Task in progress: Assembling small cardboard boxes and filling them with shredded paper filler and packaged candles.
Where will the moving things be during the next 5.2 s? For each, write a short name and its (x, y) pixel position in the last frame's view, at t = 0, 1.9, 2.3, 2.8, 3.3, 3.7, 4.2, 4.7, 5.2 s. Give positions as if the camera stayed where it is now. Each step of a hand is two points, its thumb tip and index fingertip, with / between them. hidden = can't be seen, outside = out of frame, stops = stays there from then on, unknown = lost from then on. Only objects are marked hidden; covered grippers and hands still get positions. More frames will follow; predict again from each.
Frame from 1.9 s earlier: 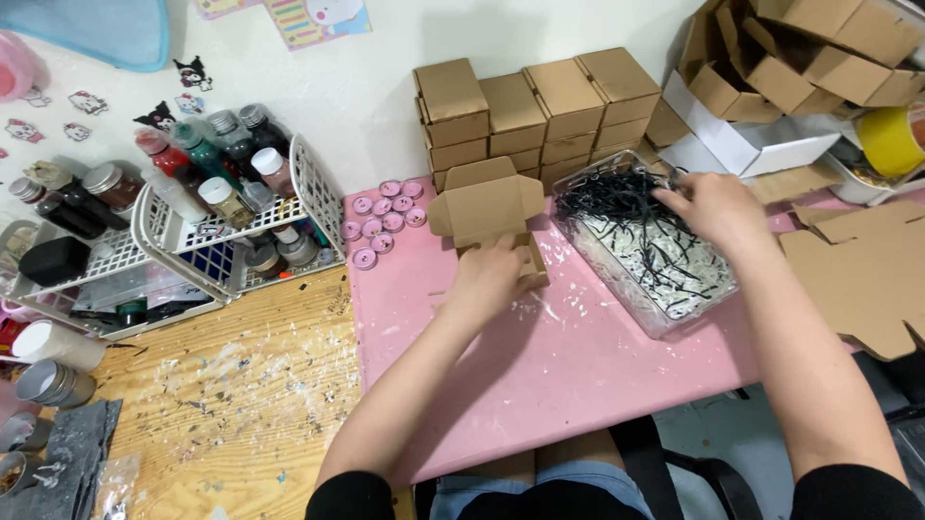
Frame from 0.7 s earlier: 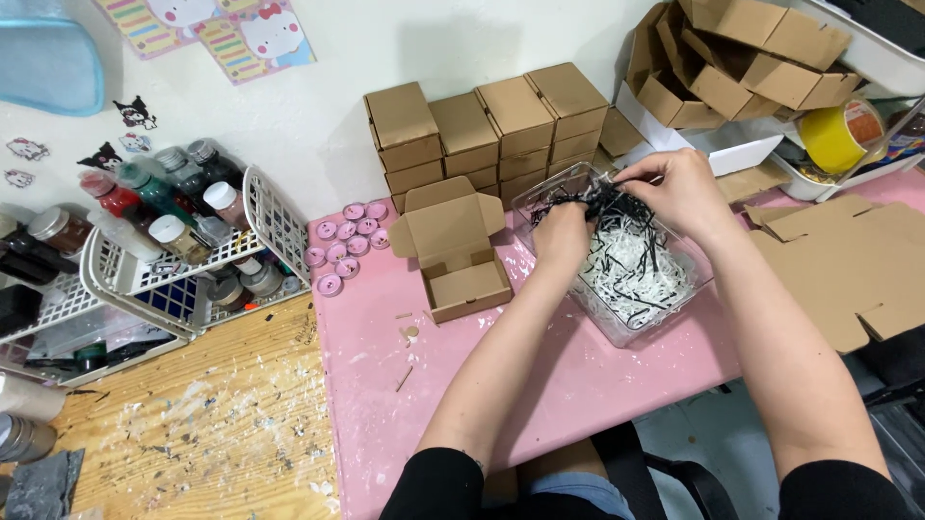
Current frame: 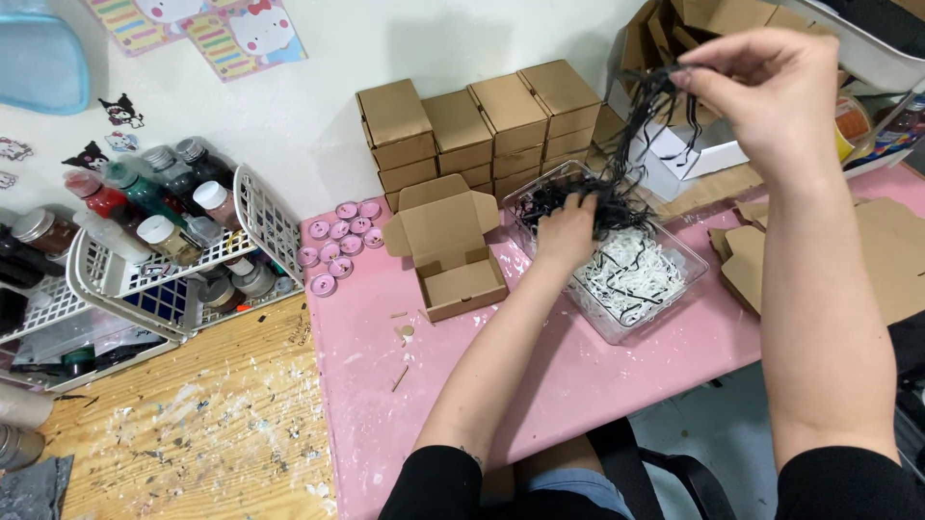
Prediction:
bunch of black shredded paper: (646, 123) (483, 95) (456, 133) (459, 174) (458, 201) (468, 224) (474, 218) (456, 246) (450, 272)
left hand: (593, 245)/(593, 196) (624, 251)/(616, 215) (600, 284)/(591, 233) (641, 291)/(634, 260) (467, 313)/(475, 311) (445, 279)/(419, 225) (453, 270)/(452, 260) (435, 290)/(450, 273) (453, 290)/(432, 217)
right hand: (688, 76)/(688, 63) (517, 45)/(529, 38) (482, 105)/(465, 87) (483, 146)/(468, 127) (479, 174)/(462, 160) (489, 203)/(470, 187) (509, 195)/(488, 174) (475, 235)/(464, 224) (467, 263)/(453, 246)

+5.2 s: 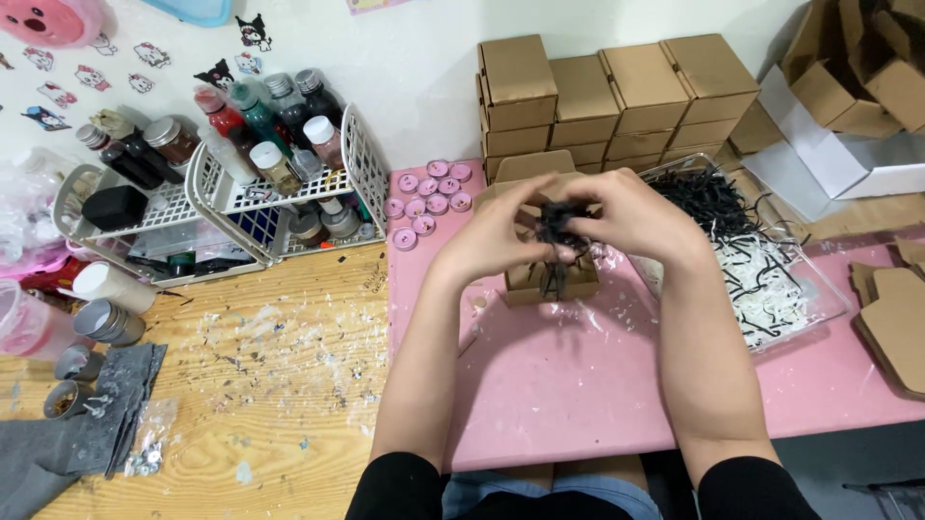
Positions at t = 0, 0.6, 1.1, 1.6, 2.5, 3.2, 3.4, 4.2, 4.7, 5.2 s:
bunch of black shredded paper: (558, 234) (546, 253) (549, 258) (539, 217) (554, 260) (560, 274) (562, 272) (562, 262) (568, 270) (556, 274)
few black paper strands: hidden hidden hidden hidden (570, 216) (827, 161) (750, 212) hidden hidden hidden
left hand: (559, 253)/(552, 173) (521, 254)/(535, 234) (515, 251)/(504, 235) (523, 230)/(521, 219) (532, 266)/(526, 254) (533, 266)/(538, 260) (536, 271)/(539, 261) (599, 271)/(576, 256) (555, 270)/(565, 263) (540, 273)/(555, 267)
right hand: (576, 229)/(564, 207) (564, 251)/(559, 231) (579, 228)/(570, 207) (551, 223)/(541, 205) (589, 212)/(584, 200) outside/(908, 125) (782, 199)/(784, 174) (679, 268)/(672, 248) (649, 261)/(649, 235) (603, 236)/(608, 233)

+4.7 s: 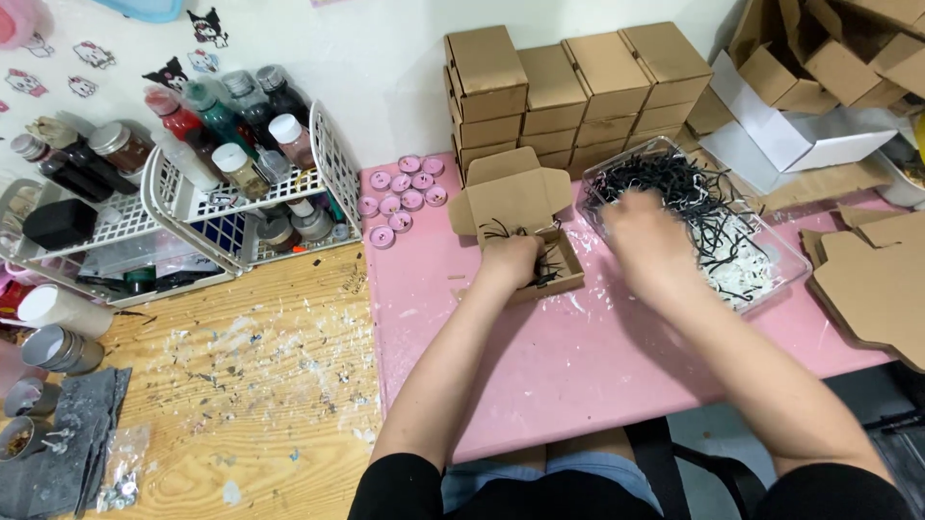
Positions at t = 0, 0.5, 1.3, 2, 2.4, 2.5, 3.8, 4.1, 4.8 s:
small open cardboard box: (522, 238) (522, 238) (522, 238) (514, 246) (518, 243) (513, 236) (539, 230) (542, 230) (549, 226)
bunch of black shredded paper: (541, 263) (529, 268) (521, 272) (520, 270) (523, 258) (520, 254) (538, 249) (540, 249) (541, 265)
left hand: (528, 264)/(537, 257) (514, 268)/(528, 261) (519, 254)/(538, 245) (513, 237)/(515, 234) (529, 306)/(523, 287) (529, 301)/(524, 283) (527, 293)/(520, 275) (530, 293)/(517, 274) (538, 294)/(539, 240)
right hand: (618, 248)/(616, 223) (572, 227)/(576, 224) (712, 224)/(719, 199) (548, 245)/(547, 238) (564, 259)/(545, 250) (568, 265)/(543, 253) (552, 264)/(560, 263) (557, 273)/(564, 271) (716, 168)/(719, 150)

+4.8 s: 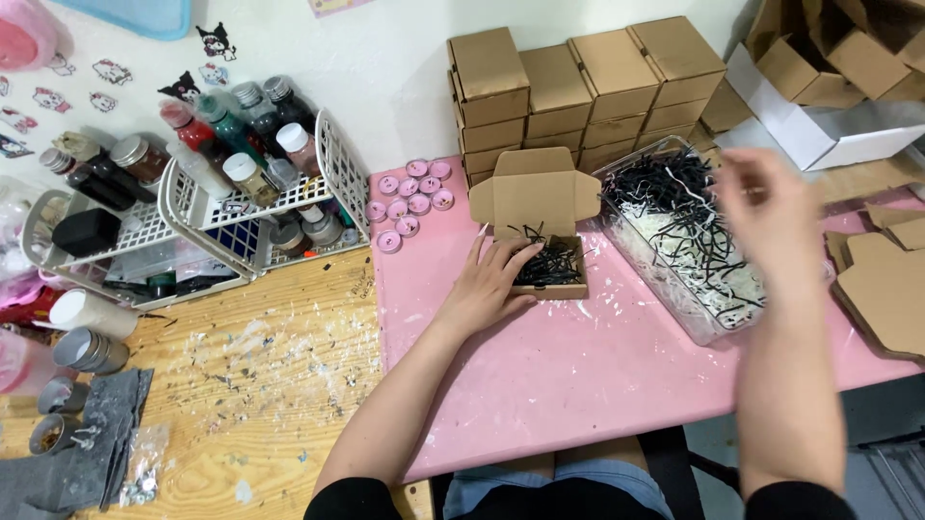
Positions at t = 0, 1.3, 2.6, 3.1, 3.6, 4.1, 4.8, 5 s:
small open cardboard box: (538, 240) (527, 250) (513, 263) stops
small clear plastic bag: hidden (601, 157) (523, 307) (493, 252) (493, 254) (499, 249) (496, 221) (497, 221)
left hand: (537, 301)/(538, 247) (540, 280)/(530, 228) (534, 270)/(536, 271) (507, 228)/(498, 223) (503, 222)/(482, 217) (512, 229)/(490, 220) (498, 203)/(494, 199) (496, 204)/(492, 199)
right hand: (722, 173)/(726, 154) (645, 198)/(640, 195) (551, 280)/(558, 252) (533, 219)/(538, 197) (521, 215)/(531, 196) (520, 215)/(527, 202) (520, 209)/(523, 187) (518, 203)/(526, 183)

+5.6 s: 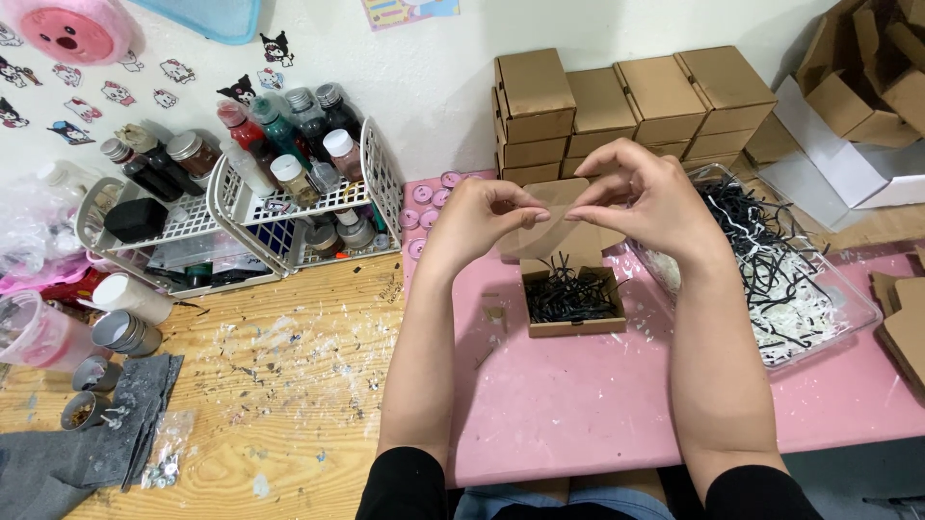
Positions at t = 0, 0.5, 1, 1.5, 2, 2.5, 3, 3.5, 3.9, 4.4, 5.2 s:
small clear plastic bag: (545, 231) (543, 234) (550, 254) (455, 202) (404, 193) (420, 191) (446, 195) (469, 209) (573, 284) (578, 288) (569, 254)
pink tealight candle: (418, 250) (418, 250) (418, 250) (418, 250) (418, 250) (424, 258) (492, 315) (516, 284) (570, 209) (575, 250) (573, 245)
left hand: (544, 218)/(539, 213) (543, 217)/(538, 213) (558, 227)/(548, 203) (478, 198)/(472, 197) (387, 175)/(376, 172) (400, 174)/(396, 168) (431, 179)/(429, 173) (459, 194)/(459, 186) (547, 266)/(557, 257) (552, 274)/(567, 264) (568, 224)/(556, 172)
right hand: (577, 211)/(585, 176) (572, 219)/(574, 202) (560, 238)/(565, 222) (524, 197)/(527, 172) (431, 266)/(427, 233) (428, 277)/(432, 255) (474, 332)/(466, 285) (523, 312)/(489, 279) (586, 237)/(571, 177) (607, 253)/(581, 222) (598, 220)/(589, 219)

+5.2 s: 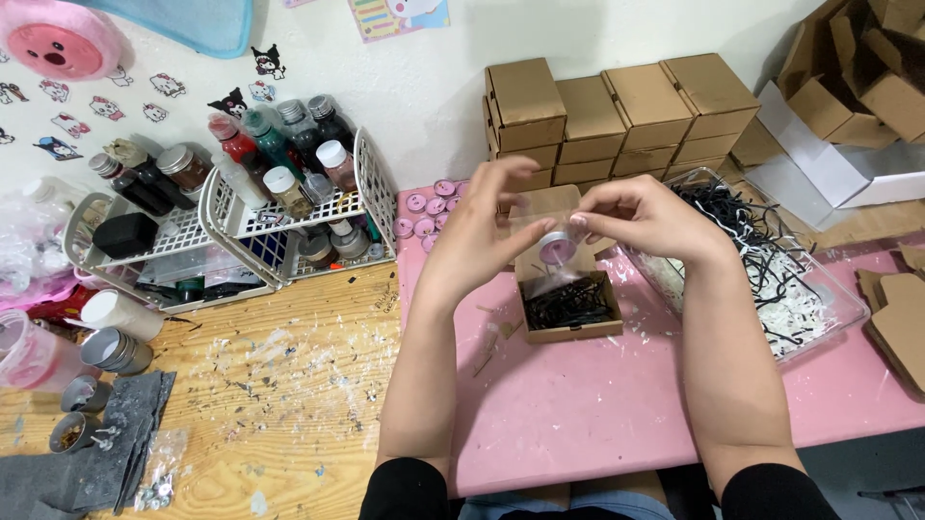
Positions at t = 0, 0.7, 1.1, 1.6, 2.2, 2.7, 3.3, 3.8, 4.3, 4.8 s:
small open cardboard box: (565, 283) (565, 283) (565, 283) (565, 283) (562, 273) (577, 240) (568, 230) (573, 246) (558, 235) (559, 237)
bunch of black shredded paper: (568, 305) (568, 305) (568, 305) (568, 305) (568, 305) (568, 274) (557, 256) (554, 270) (546, 256) (549, 253)
small clear plastic bag: (554, 257) (566, 239) (563, 299) (559, 301) (561, 302) (577, 277) (564, 262) (566, 275) (555, 260) (558, 258)
pink tealight candle: (556, 248) (591, 245) (577, 295) (569, 299) (568, 302) (583, 277) (571, 262) (573, 275) (562, 260) (564, 256)
left hand: (552, 228)/(538, 178) (520, 215)/(505, 199) (523, 260)/(520, 252) (524, 267)/(494, 272) (548, 341)/(520, 270) (571, 328)/(509, 231) (563, 310)/(511, 230) (563, 320)/(525, 237) (557, 299)/(501, 225) (550, 290)/(499, 240)
right hand: (581, 223)/(573, 223) (595, 238)/(579, 220) (570, 286)/(553, 269) (576, 302)/(577, 290) (604, 281)/(604, 269) (619, 240)/(612, 240) (621, 226)/(626, 231) (606, 235)/(610, 240) (624, 226)/(598, 214) (622, 235)/(607, 214)

